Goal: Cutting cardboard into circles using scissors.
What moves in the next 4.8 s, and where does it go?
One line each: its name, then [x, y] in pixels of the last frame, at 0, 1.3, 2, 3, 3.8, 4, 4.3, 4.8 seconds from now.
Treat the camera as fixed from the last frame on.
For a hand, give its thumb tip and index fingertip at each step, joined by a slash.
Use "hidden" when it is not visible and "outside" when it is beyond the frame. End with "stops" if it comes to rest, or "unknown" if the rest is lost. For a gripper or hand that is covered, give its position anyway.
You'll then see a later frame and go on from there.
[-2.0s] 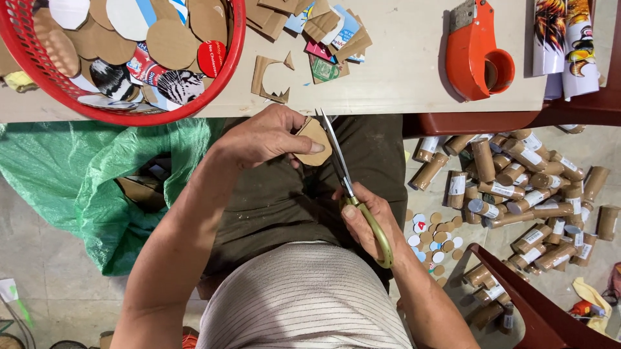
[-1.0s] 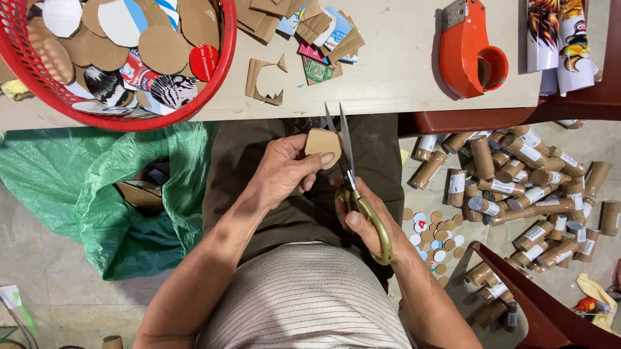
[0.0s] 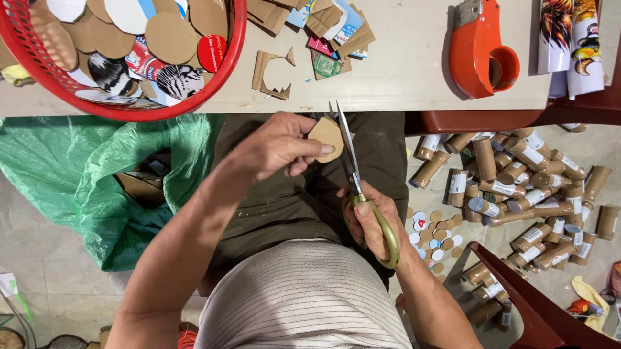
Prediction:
gold-handled scissors: [358, 192] [356, 195] [364, 196] [386, 177] [364, 178] [365, 186] [362, 191] [356, 196]
ribbed brown cardboard piece: [325, 140] [321, 151] [311, 138] outside stops
brown cardboard piece: hidden hidden hidden outside [327, 98] [337, 133] [334, 141] [317, 140]
left hand: [329, 148]/[331, 153] [327, 151]/[327, 161] [314, 144]/[311, 153] outside [328, 102]/[321, 96] [333, 137]/[335, 134] [333, 146]/[332, 144] [316, 137]/[317, 135]
right hand: [359, 204]/[340, 198] [356, 222]/[342, 201] [354, 210]/[345, 203] [390, 189]/[362, 176] [355, 206]/[345, 168] [355, 218]/[346, 184] [355, 218]/[344, 196] [352, 214]/[338, 203]

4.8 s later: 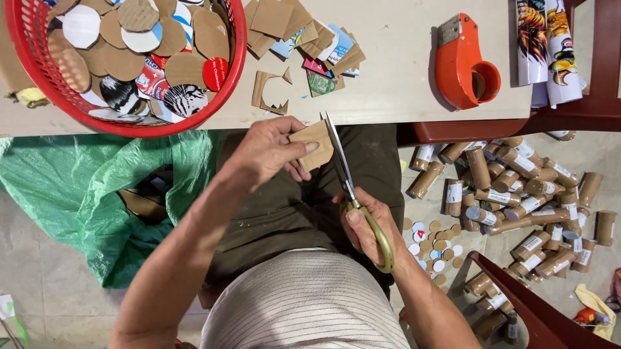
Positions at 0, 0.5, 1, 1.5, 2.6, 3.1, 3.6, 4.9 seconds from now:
brown cardboard piece: [312, 145] [325, 154] [320, 151] [312, 141] [316, 151] [326, 156] [323, 158] [309, 161]
left hand: [312, 142]/[313, 141] [327, 164]/[334, 170] [318, 160]/[315, 172] [311, 148]/[309, 149] [318, 162]/[313, 172] [330, 166]/[335, 170] [323, 158]/[325, 168] [310, 157]/[306, 165]
right hand: [349, 211]/[335, 205] [350, 217]/[347, 208] [356, 211]/[337, 208] [345, 215]/[334, 211] [350, 214]/[338, 214] [350, 220]/[350, 213] [353, 220]/[340, 208] [351, 223]/[340, 216]

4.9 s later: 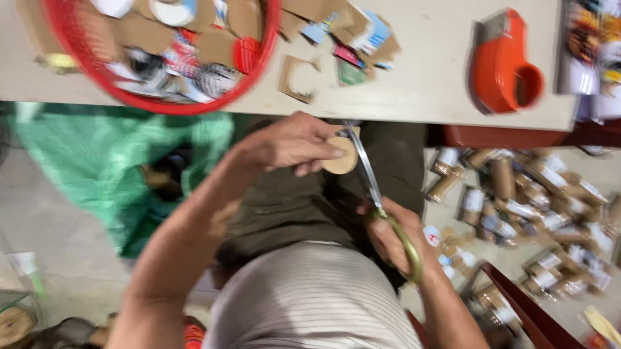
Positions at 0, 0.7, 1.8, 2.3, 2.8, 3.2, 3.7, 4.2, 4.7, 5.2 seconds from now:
gold-handled scissors: [378, 207] [384, 199] [393, 182] [413, 183] [404, 187] [397, 182] [378, 179] [373, 186] [377, 188] [378, 189]
brown cardboard piece: [339, 155] [209, 26] stops
brown cardboard piece with small black print: [305, 6] [305, 6] [305, 6] [306, 16] [307, 25] [360, 7] [353, 141] [348, 146] [351, 136] [352, 151]
left hand: [340, 152]/[336, 159] [311, 342]/[350, 337] unknown
right hand: [374, 222]/[361, 214] [389, 203]/[367, 201] [396, 195]/[372, 184] [414, 190]/[389, 180] [400, 190]/[381, 185] [390, 193]/[377, 184] [363, 204]/[357, 174] [369, 206]/[360, 197] [368, 199]/[357, 195] [380, 204]/[361, 195]

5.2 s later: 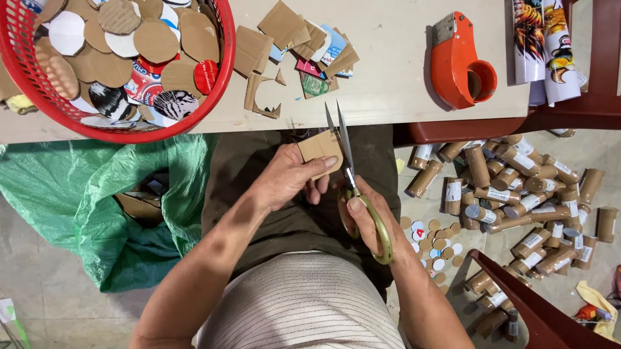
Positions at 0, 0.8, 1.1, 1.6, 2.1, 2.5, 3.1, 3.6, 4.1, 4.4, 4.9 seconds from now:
brown cardboard piece with small black print: [321, 152] [306, 138] [313, 152] [308, 145] [314, 152] [319, 138] [318, 150] [317, 156] [311, 155] [313, 164] [117, 11]
left hand: [332, 159]/[332, 171] [316, 148]/[321, 150] [322, 158]/[324, 167] [314, 154]/[315, 160] [317, 155]/[314, 167] [325, 147]/[323, 152] [323, 154]/[321, 166] [319, 155]/[314, 169] [311, 153]/[302, 166] [314, 160]/[297, 173] [128, 30]/[109, 10]
right hand: [353, 203]/[338, 196] [340, 203]/[333, 204] [341, 215]/[338, 205] [341, 206]/[330, 206] [344, 206]/[328, 201] [342, 201]/[332, 201] [349, 207]/[331, 203] [347, 214]/[332, 198] [347, 217]/[332, 206] [346, 225]/[331, 203] [364, 191]/[343, 191]

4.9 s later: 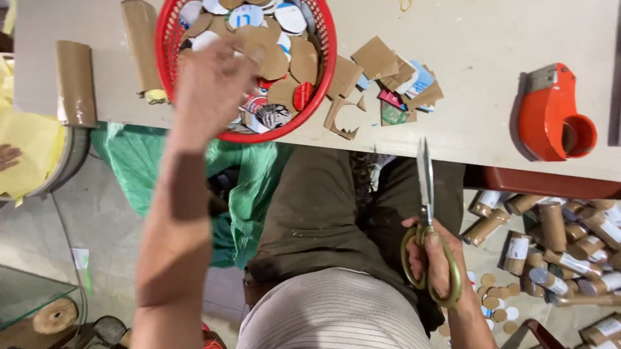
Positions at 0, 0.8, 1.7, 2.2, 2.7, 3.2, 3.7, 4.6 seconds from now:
gold-handled scissors: [427, 223] [436, 222] [426, 217] [416, 225] [416, 226] [420, 223] [412, 226] [413, 227]
brown cardboard piece with small black print: [252, 47] [231, 57] stops
brown cardboard piece with white back: [375, 57] [377, 66] [393, 148] [388, 176] [390, 167] [394, 178] [381, 176] [385, 179]
left hand: [261, 64]/[251, 47] [375, 79]/[372, 29] [380, 141]/[384, 131] [377, 169]/[381, 160] [390, 168]/[388, 154] [400, 193]/[399, 203] [381, 188]/[371, 196] [391, 189]/[385, 200]
right hand: [430, 229]/[406, 225] [433, 228]/[413, 223] [419, 242]/[405, 211] [414, 239]/[393, 225] [411, 234]/[394, 230] [414, 239]/[406, 235] [409, 236]/[393, 235] [417, 238]/[392, 231]

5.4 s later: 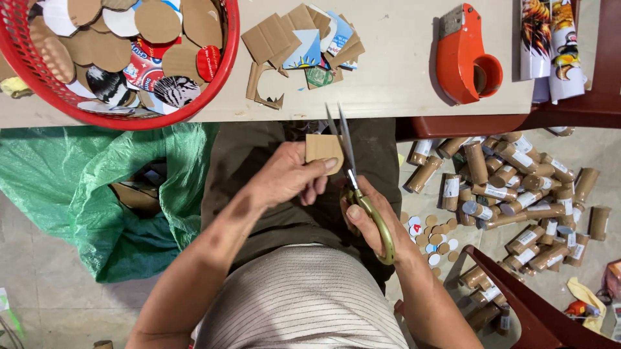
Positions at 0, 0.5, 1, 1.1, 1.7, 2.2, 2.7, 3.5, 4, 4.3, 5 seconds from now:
gold-handled scissors: [354, 187] [349, 195] [349, 190] [350, 188] [348, 195] [345, 196] [351, 193] [372, 186] [374, 181] [353, 183] [345, 191]
brown cardboard piece with white back: [324, 153] [314, 151] [317, 136] [323, 147] [309, 150] [312, 164] [302, 156] [124, 16] stops
creased brown cardboard square: [266, 39] [266, 39] [266, 39] [266, 39] [266, 39] [266, 39] [266, 39] [271, 40] [293, 54] [309, 135] [308, 151]
left hand: [333, 162]/[329, 172] [317, 162]/[302, 176] [326, 147]/[330, 152] [328, 153]/[330, 161] [313, 155]/[307, 167] [320, 162]/[325, 169] [302, 156]/[301, 165] [267, 72]/[259, 7] [302, 75]/[280, 33] [313, 137]/[314, 130] [313, 152]/[314, 151]
right hand: [352, 213]/[347, 204] [352, 209]/[333, 205] [347, 205]/[335, 199] [347, 210]/[339, 202] [351, 208]/[332, 205] [348, 221]/[337, 208] [350, 214]/[330, 195] [377, 196]/[353, 186] [373, 192]/[352, 180] [351, 211]/[337, 178] [347, 207]/[331, 199]

